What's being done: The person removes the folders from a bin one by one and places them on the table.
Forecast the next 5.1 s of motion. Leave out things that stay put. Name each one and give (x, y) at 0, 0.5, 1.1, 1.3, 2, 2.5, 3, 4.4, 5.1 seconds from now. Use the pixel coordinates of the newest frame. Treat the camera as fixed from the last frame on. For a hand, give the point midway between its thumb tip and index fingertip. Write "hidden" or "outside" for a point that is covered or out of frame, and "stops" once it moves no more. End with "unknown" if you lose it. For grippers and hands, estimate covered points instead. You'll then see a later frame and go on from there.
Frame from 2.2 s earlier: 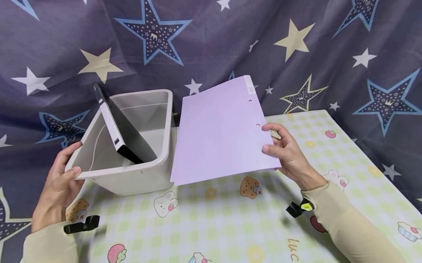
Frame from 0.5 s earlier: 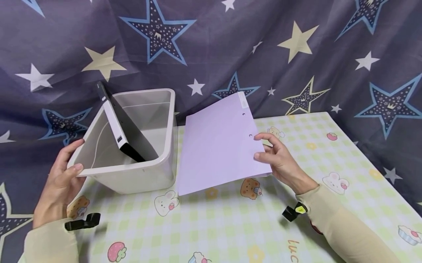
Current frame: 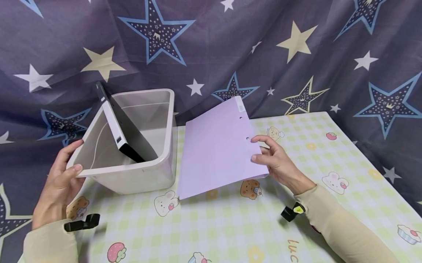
purple folder: (220, 149) (219, 153) (219, 154) (219, 155) (218, 156) stops
right hand: (246, 150) (243, 152) (240, 155) (240, 157) (242, 160) (242, 162) (242, 164) (243, 168) (243, 169)

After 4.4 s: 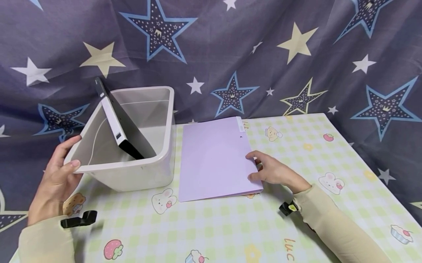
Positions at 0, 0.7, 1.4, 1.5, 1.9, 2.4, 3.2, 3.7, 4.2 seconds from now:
right hand: (242, 167) (242, 168) (242, 169) (242, 169) (242, 164) (242, 159) (242, 158) (240, 156) (232, 155)

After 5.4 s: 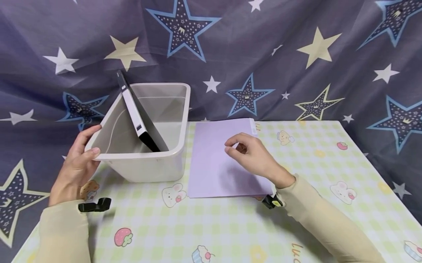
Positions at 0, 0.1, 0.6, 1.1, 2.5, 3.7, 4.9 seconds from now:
black folder with white spine label: (145, 121) (145, 121) (145, 121) (145, 121) (145, 121) (145, 121) (158, 118)
right hand: (221, 148) (219, 148) (211, 144) (202, 141) (170, 127) (136, 116) (149, 115)

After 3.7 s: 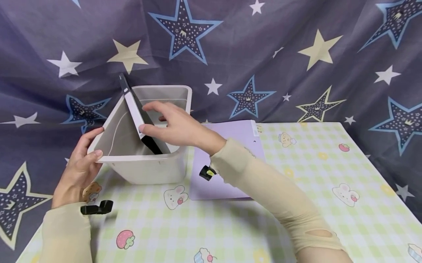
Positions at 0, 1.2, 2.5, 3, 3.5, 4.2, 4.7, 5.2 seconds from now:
black folder with white spine label: (145, 121) (159, 120) (162, 119) (162, 119) (163, 119) (164, 119) (167, 116) (168, 114)
right hand: (139, 118) (151, 118) (157, 117) (159, 114) (162, 113) (164, 113) (171, 109) (175, 107)

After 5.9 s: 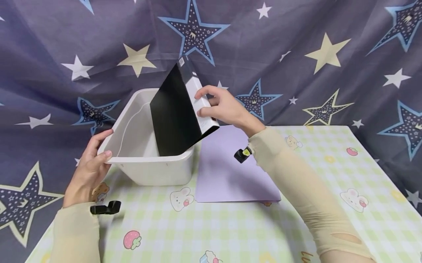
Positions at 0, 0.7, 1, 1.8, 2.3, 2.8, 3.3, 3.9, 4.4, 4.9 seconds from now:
black folder with white spine label: (179, 113) (183, 113) (182, 113) (184, 115) (183, 116) (188, 114) (195, 113) (202, 111) (209, 111) (215, 111)
right hand: (193, 107) (203, 110) (204, 112) (204, 111) (204, 112) (209, 111) (218, 110) (229, 110) (237, 112) (246, 114)

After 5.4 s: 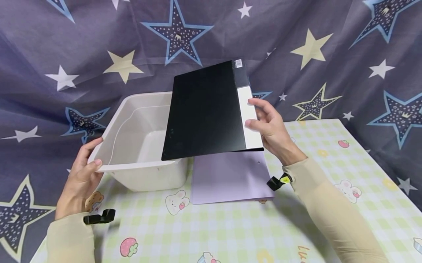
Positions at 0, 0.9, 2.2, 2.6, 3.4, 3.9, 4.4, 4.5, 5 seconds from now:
black folder with white spine label: (210, 111) (227, 114) (252, 120) (259, 122) (269, 125) (276, 127) (284, 133) (286, 134) (294, 136)
right hand: (242, 113) (259, 116) (285, 121) (292, 122) (302, 125) (308, 127) (315, 130) (317, 130) (324, 131)

